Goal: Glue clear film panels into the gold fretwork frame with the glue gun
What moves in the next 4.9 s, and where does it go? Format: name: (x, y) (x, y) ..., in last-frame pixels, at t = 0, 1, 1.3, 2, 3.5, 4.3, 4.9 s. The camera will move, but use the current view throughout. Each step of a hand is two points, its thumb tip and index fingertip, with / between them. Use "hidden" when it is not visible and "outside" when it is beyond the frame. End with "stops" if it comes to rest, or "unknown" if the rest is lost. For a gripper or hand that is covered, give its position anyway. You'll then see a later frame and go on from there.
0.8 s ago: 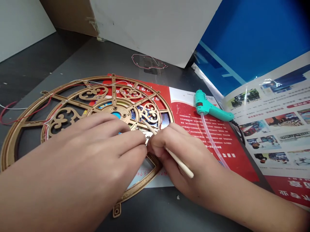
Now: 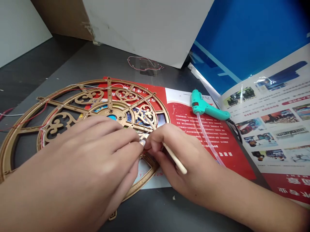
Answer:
thin wooden stick: (169, 151) (191, 127) (200, 122) (178, 146) (179, 156) (169, 140) (168, 142)
right hand: (160, 154)/(158, 159) (172, 141)/(176, 140) (179, 137)/(184, 133) (162, 156)/(167, 160) (161, 145)/(162, 176) (146, 137)/(163, 161) (134, 144)/(159, 162)

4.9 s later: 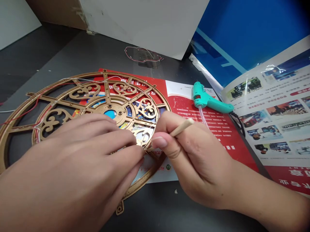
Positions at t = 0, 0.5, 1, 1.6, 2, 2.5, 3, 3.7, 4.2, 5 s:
thin wooden stick: (170, 135) (192, 132) (173, 145) (172, 137) (177, 139) (173, 132) (179, 142) (187, 140) (186, 139) (189, 144)
left hand: (132, 170)/(136, 161) (140, 164)/(140, 160) (139, 176)/(134, 166) (135, 161)/(140, 152) (135, 166)/(140, 158) (130, 176)/(134, 169) (137, 166)/(140, 164) (135, 167)/(139, 163) (137, 166)/(140, 165) (134, 177)/(135, 173)
right hand: (132, 137)/(160, 156) (163, 125)/(175, 155) (141, 149)/(168, 173) (143, 136)/(167, 160) (149, 135)/(171, 162) (147, 124)/(168, 158) (121, 154)/(142, 152) (160, 138)/(172, 159) (159, 137)/(168, 158) (168, 134)/(168, 165)

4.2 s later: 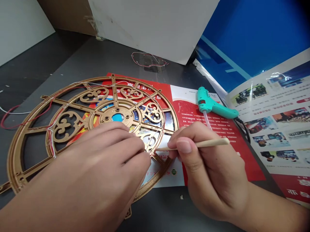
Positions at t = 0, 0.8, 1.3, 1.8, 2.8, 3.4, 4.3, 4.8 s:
thin wooden stick: (195, 145) (199, 150) (191, 147) (190, 146) (186, 155) (193, 155) (187, 159) (192, 163)
left hand: (143, 170)/(146, 168) (138, 180)/(138, 175) (143, 176)/(143, 171) (148, 163)/(148, 161) (147, 162)/(140, 165) (149, 161)/(140, 166) (155, 158)/(136, 171) (150, 156)/(134, 175)
right hand: (167, 141)/(178, 163) (177, 139)/(177, 170) (161, 145)/(181, 168) (163, 141)/(187, 167) (158, 143)/(167, 172) (169, 143)/(175, 175) (161, 149)/(170, 182) (162, 150)/(170, 180)

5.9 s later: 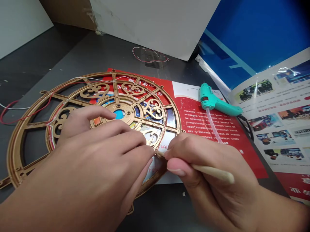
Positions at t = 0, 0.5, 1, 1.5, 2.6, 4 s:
thin wooden stick: (195, 166) (195, 166) (191, 139) (212, 145) (200, 186) (203, 150)
left hand: (144, 169)/(141, 165) (141, 159)/(137, 165) (144, 176)/(144, 163) (144, 166)/(145, 154) (151, 162)/(146, 163) (150, 157)/(141, 166)
right hand: (161, 151)/(175, 182) (159, 153)/(171, 184) (178, 127)/(184, 158) (192, 133)/(178, 154) (172, 164)/(172, 191) (171, 147)/(190, 171)

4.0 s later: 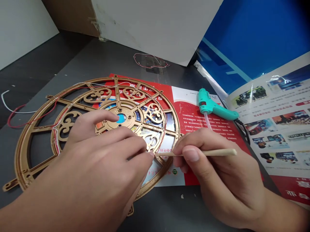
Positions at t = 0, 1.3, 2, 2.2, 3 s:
thin wooden stick: (200, 153) (201, 158) (182, 169) (196, 171) (199, 161)
left hand: (150, 160)/(141, 169) (145, 184)/(141, 177) (141, 169)/(143, 169) (141, 169)/(141, 170) (149, 166)/(145, 167)
right hand: (170, 151)/(187, 173) (173, 153)/(188, 179) (185, 185)/(191, 187) (186, 183)/(194, 184) (177, 165)/(185, 174)

